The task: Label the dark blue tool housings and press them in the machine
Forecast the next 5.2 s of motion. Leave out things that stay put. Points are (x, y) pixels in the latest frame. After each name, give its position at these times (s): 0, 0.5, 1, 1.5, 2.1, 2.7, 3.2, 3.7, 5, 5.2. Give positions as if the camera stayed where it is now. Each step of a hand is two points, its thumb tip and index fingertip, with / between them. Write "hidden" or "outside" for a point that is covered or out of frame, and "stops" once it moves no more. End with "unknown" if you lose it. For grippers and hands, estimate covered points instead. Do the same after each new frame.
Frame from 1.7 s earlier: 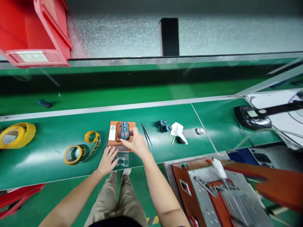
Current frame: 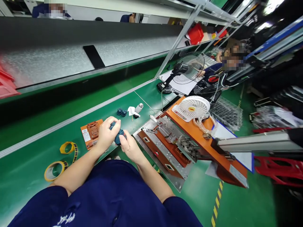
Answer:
dark blue tool housing: (117, 133) (115, 132) (121, 132) (129, 135) (157, 144) (157, 150) (152, 158) (149, 160) stops
left hand: (120, 121)/(119, 126) (116, 122)/(118, 124) (116, 121)/(123, 121) (131, 140)/(131, 128) (156, 138)/(155, 132) (161, 152)/(158, 149) (155, 164)/(151, 158) (152, 167)/(149, 160) (150, 168)/(146, 161) (150, 168)/(147, 161)
right hand: (118, 135)/(119, 138) (111, 141)/(116, 129) (114, 142)/(124, 130) (125, 144)/(132, 132) (150, 153)/(161, 141) (165, 155)/(164, 150) (154, 158)/(154, 154) (151, 159)/(150, 157) stops

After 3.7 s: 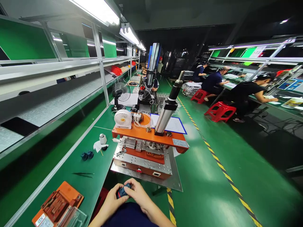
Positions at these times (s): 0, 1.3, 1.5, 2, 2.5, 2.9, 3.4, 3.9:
dark blue tool housing: (124, 191) (124, 192) (124, 193) (126, 192) (128, 191) (127, 190) (130, 180) (138, 161)
left hand: (129, 196)/(126, 190) (129, 199)/(126, 193) (129, 199)/(126, 192) (130, 199)/(127, 191) (131, 197)/(129, 191) (132, 196)/(129, 189) (134, 185)/(130, 177) (141, 165)/(137, 158)
right hand: (124, 188)/(125, 185) (124, 189)/(125, 188) (124, 189)/(125, 188) (126, 190)/(127, 188) (126, 189)/(128, 186) (127, 188)/(129, 185) (151, 161)/(150, 158) (154, 151)/(155, 147)

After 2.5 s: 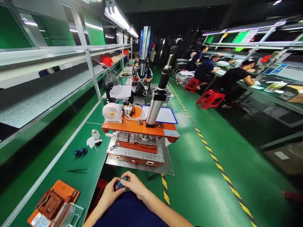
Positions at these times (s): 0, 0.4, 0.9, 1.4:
dark blue tool housing: (121, 183) (121, 183) (123, 173) (131, 154)
left hand: (125, 189)/(122, 183) (125, 187)/(123, 182) (126, 177)/(123, 170) (133, 158)/(130, 151)
right hand: (119, 182)/(121, 179) (120, 181)/(122, 178) (143, 153)/(142, 150) (147, 142)/(148, 138)

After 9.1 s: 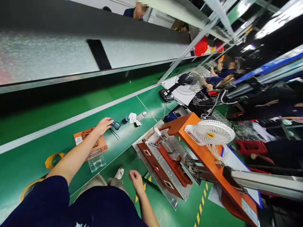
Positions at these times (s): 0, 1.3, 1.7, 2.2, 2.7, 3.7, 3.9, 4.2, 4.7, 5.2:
dark blue tool housing: (115, 125) (91, 138) stops
black tweezers: (114, 134) (114, 134) (113, 132) (114, 133) (115, 133) (70, 141) (68, 141) (81, 134) (100, 127) (100, 126)
yellow label roll with loose strip: (45, 175) (45, 175) (45, 175) (45, 175) (49, 175) (50, 186) (50, 187) (47, 186) stops
clear hinged jig cover: (97, 163) (97, 161) (93, 145) (97, 149) stops
left hand: (114, 120)/(112, 120) (81, 167)/(89, 162) (89, 140)/(90, 142) (45, 198)/(42, 193) (57, 154)/(56, 149) (56, 164)/(54, 166) (56, 164)/(55, 166) (57, 155)/(54, 155) (89, 154)/(89, 149) (97, 156)/(96, 148)
right hand: (128, 167)/(129, 174) (96, 139)/(94, 132) (115, 136)/(116, 133) (114, 137)/(116, 135) (116, 136)/(118, 136) (65, 147)/(66, 145) (62, 149)/(64, 148) (75, 141)/(78, 139) (95, 133)/(97, 132) (95, 133)/(97, 132)

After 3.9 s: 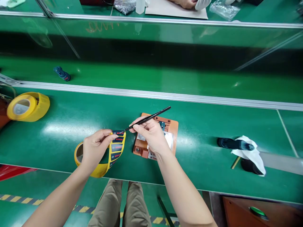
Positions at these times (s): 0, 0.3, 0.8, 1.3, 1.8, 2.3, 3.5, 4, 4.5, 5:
dark blue tool housing: (162, 126) (162, 126) (162, 126) (162, 126) (162, 126) (162, 126) (162, 126) (162, 126) (162, 131) (214, 171)
black tweezers: (147, 119) (170, 121) (199, 127) (200, 126) (199, 127) (198, 127) (200, 143) stops
yellow label roll with loose strip: (98, 156) (99, 149) (104, 148) stops
left hand: (115, 135)/(112, 135) (119, 124)/(116, 120) (153, 154)/(156, 146) (157, 162)/(164, 151) (157, 161)/(165, 151) (156, 156)/(167, 143) (142, 169)/(147, 160) (139, 158)/(140, 144) (137, 156)/(139, 143) (148, 168)/(144, 154)
right hand: (134, 125)/(133, 123) (155, 125)/(156, 124) (185, 131)/(182, 129) (184, 132)/(182, 130) (183, 132)/(181, 130) (182, 131)/(180, 131) (182, 150)/(173, 141) (169, 144)/(161, 138) (172, 136)/(165, 130) (215, 207)/(223, 174)

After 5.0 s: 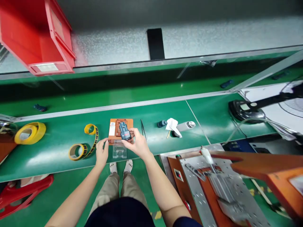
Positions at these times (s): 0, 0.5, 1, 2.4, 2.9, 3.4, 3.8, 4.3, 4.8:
dark blue tool housing: (125, 131) (167, 171) (189, 184) (164, 156) (157, 160) (187, 199) outside hidden outside
left hand: (108, 142)/(109, 139) (160, 164)/(156, 146) (183, 172)/(178, 152) (161, 153)/(167, 137) (158, 175)/(166, 144) (194, 219)/(191, 177) outside outside outside
right hand: (122, 141)/(127, 131) (162, 179)/(159, 166) (194, 179)/(179, 178) (149, 165)/(169, 149) (150, 170)/(168, 157) (171, 199)/(189, 191) outside outside outside

